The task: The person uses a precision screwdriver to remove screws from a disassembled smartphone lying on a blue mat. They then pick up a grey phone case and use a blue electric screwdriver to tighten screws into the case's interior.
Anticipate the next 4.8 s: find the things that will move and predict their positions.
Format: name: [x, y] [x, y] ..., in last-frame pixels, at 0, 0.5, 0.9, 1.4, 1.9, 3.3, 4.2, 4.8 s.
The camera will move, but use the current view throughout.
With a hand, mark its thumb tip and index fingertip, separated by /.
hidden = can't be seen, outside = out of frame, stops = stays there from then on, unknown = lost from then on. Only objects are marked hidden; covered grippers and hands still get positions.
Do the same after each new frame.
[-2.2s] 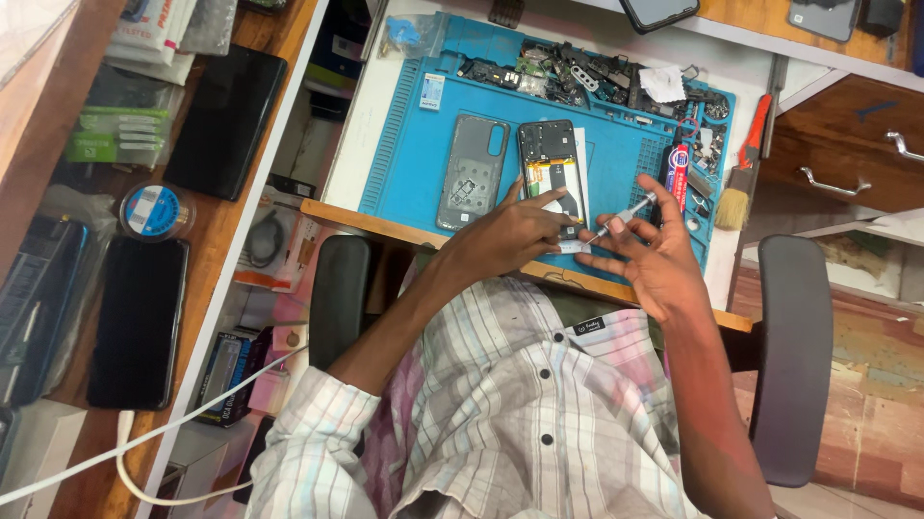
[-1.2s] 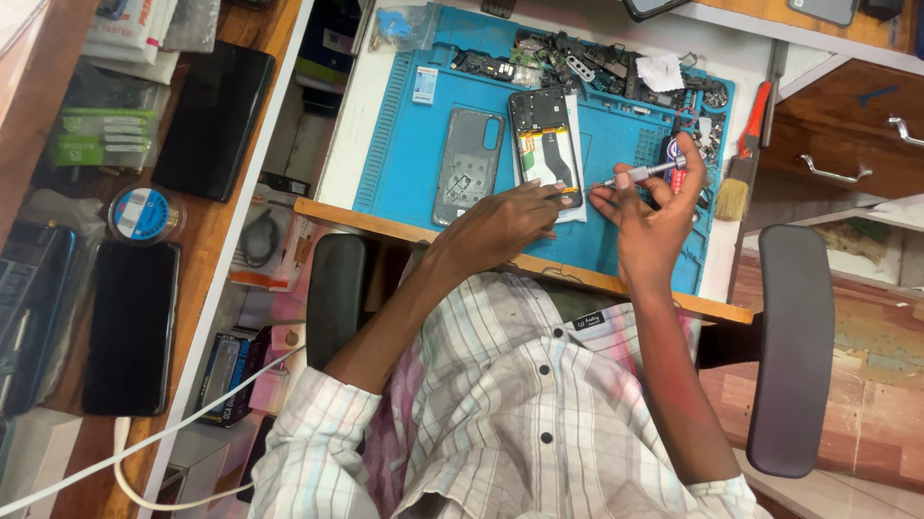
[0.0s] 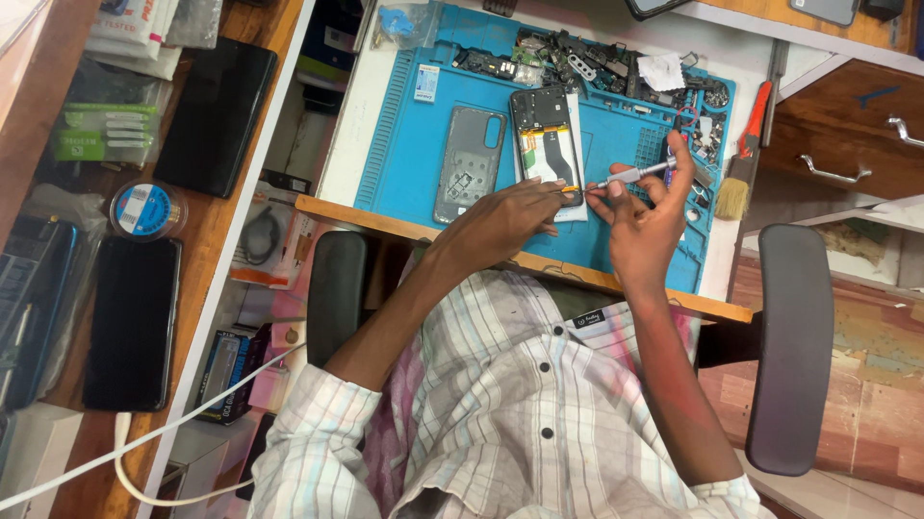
silver precision screwdriver: [630, 174] [626, 173] [595, 178] [601, 175] [601, 173] [582, 203] [613, 184] [605, 185]
left hand: [555, 237]/[570, 199] [554, 237]/[568, 200] [552, 234]/[566, 200] [555, 232]/[549, 210] [547, 228]/[546, 201] [550, 225]/[554, 195] [546, 228]/[550, 200] [546, 226]/[546, 203]
right hand: [615, 182]/[677, 136] [614, 179]/[670, 130] [597, 188]/[599, 139] [603, 181]/[609, 137] [587, 181]/[612, 135] [563, 211]/[611, 164] [592, 194]/[647, 146] [587, 199]/[641, 145]

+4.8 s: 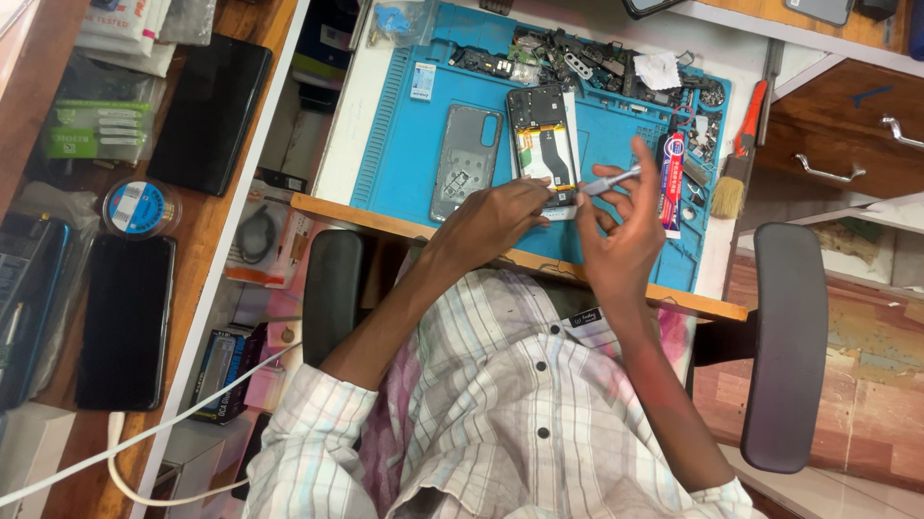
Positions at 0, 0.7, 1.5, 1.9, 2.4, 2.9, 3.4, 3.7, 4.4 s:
silver precision screwdriver: [602, 185] [583, 189] [583, 185] [594, 177] [586, 178] [603, 174] stops
left hand: [543, 225]/[543, 202] [539, 208]/[522, 202] [528, 190]/[520, 181] [538, 203]/[524, 199] [539, 205]/[525, 201] [536, 204]/[525, 202] [539, 208]/[519, 206] [539, 205]/[520, 202] [532, 196]/[520, 197]
right hand: [585, 198]/[638, 144] [588, 200]/[582, 157] [567, 195]/[596, 145] [570, 188]/[635, 137] [563, 190]/[623, 137] [580, 183]/[648, 133] [576, 176]/[632, 125] stops

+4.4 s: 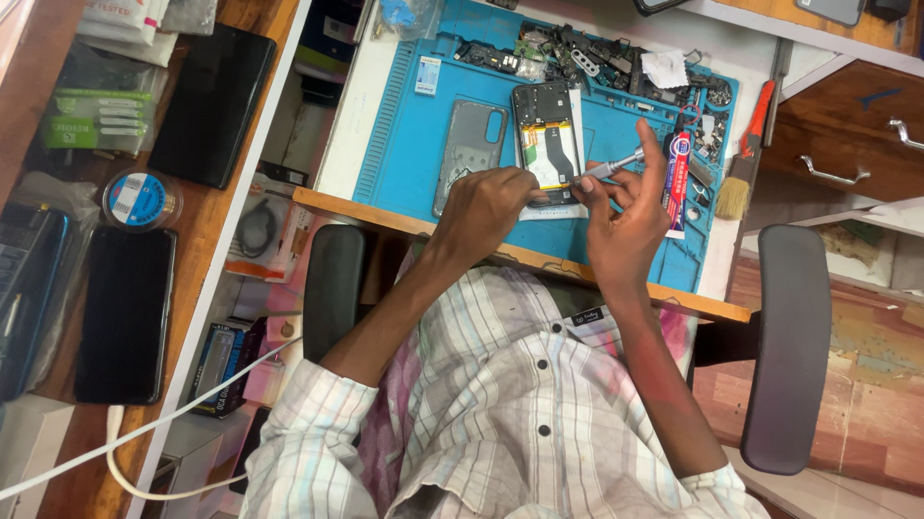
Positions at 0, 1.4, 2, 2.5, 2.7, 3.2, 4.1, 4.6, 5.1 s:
silver precision screwdriver: [606, 169] [613, 170] [593, 170] [582, 173] [581, 170] [581, 172] [585, 178] stops
left hand: [539, 193]/[526, 195] [521, 186]/[530, 187] [533, 189]/[525, 190] [538, 212]/[521, 198] [534, 209]/[516, 195] [539, 205]/[522, 193] stops
right hand: [583, 175]/[643, 125] [592, 173]/[655, 129] [575, 175]/[621, 124] [579, 184]/[595, 138] [587, 187]/[588, 135] [589, 189]/[586, 139] [567, 189]/[621, 136] stops

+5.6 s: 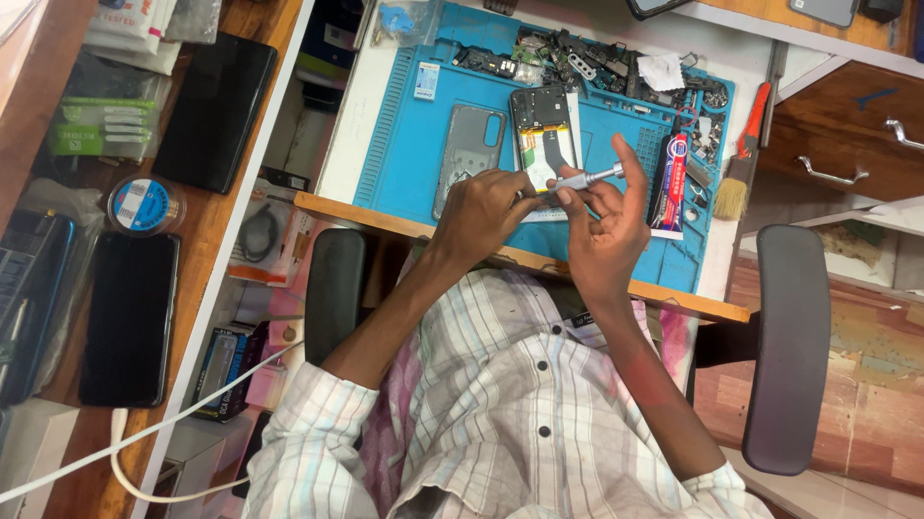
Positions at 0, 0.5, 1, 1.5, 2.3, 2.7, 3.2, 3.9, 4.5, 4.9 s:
silver precision screwdriver: [583, 180] [578, 183] [588, 187] [577, 188] [601, 179] [597, 180] [589, 195] [568, 194] [563, 193] [587, 207]
left hand: [540, 203]/[529, 194] [542, 205]/[534, 191] [542, 226]/[538, 183] [540, 225]/[538, 187] [543, 225]/[540, 200] [542, 225]/[539, 199] [540, 220]/[535, 209] [579, 277]/[566, 277] [596, 292]/[549, 294] [568, 243]/[536, 252]
right hand: [564, 190]/[620, 139] [560, 192]/[614, 141] [577, 194]/[616, 145] [569, 195]/[598, 146] [574, 178]/[625, 138] [570, 179]/[624, 139] [572, 208]/[562, 174] [554, 207]/[562, 167] [574, 205]/[555, 168] [551, 223]/[549, 182]

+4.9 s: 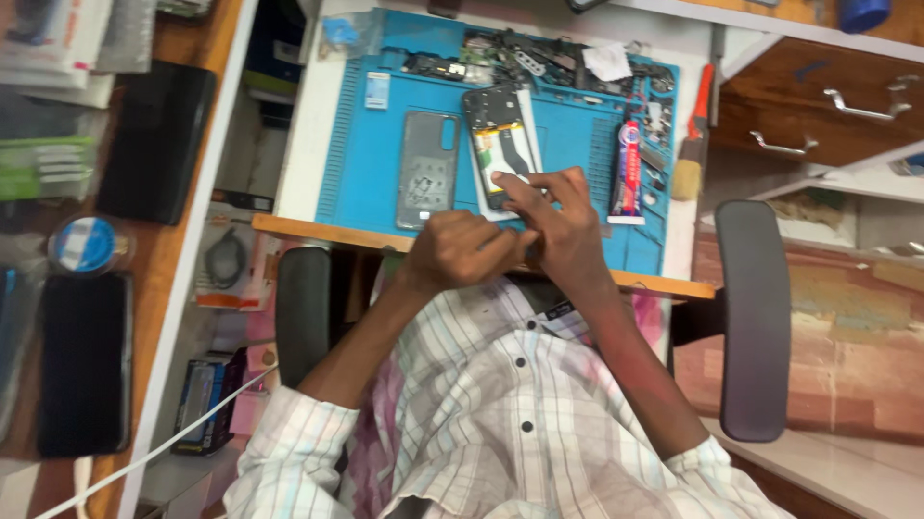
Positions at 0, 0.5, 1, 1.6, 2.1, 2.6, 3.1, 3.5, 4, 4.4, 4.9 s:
silver precision screwdriver: [541, 196] [701, 111] [702, 71] [692, 76] [682, 83] [674, 83] [676, 83] [690, 72] [690, 73] [701, 59] [675, 66]
left hand: [527, 234]/[497, 246] [517, 216]/[503, 214] [515, 215]/[503, 213] [517, 216]/[501, 217] [519, 216]/[501, 216] [518, 215]/[502, 214] [518, 218]/[502, 217] [519, 215]/[501, 215] [517, 216]/[500, 215] [519, 216]/[502, 216] [514, 211]/[506, 205]
right hand: [509, 215]/[501, 176] [689, 121]/[706, 89] [683, 75]/[684, 68] [676, 79]/[675, 73] [669, 88]/[667, 79] [671, 90]/[666, 83] [668, 94]/[669, 83] [670, 77]/[676, 75] [670, 77]/[676, 76] [685, 66]/[689, 72] [654, 70]/[652, 83]

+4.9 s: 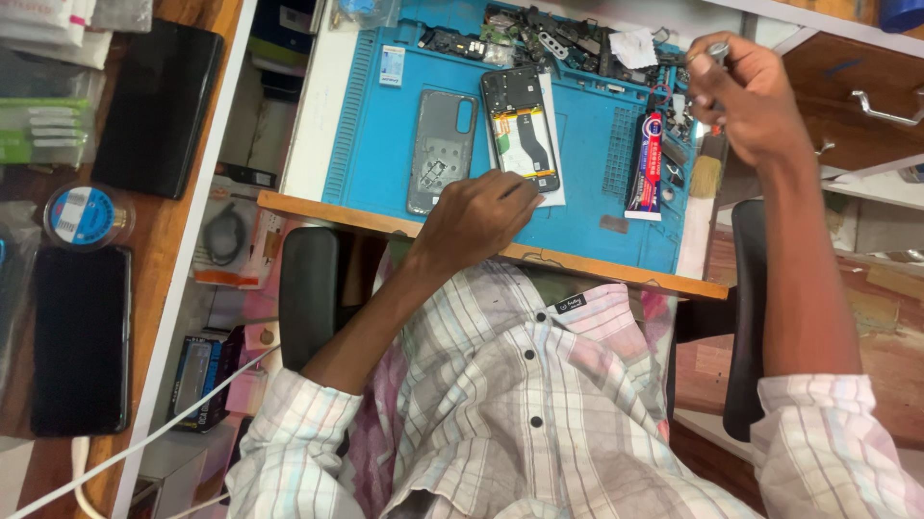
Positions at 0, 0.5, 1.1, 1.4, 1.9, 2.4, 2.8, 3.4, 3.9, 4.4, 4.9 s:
silver precision screwdriver: [718, 53] [559, 160] [576, 135] [602, 130] [606, 133] [606, 137] [611, 144] stops
left hand: [538, 202]/[529, 195] [522, 172]/[531, 161] [513, 153]/[524, 150] [522, 165]/[531, 153] [528, 175]/[535, 162] [529, 175]/[536, 162] [532, 175]/[536, 163] [533, 176]/[540, 163] [538, 181]/[539, 169] stops
right hand: [694, 57]/[691, 70] [551, 170]/[543, 181] [571, 141]/[598, 72] [593, 136]/[640, 83] [581, 143]/[647, 93] [585, 144]/[654, 91] [581, 158]/[656, 113] [587, 156]/[661, 110] [587, 156]/[661, 109] [588, 159]/[668, 96] [590, 156]/[669, 97]

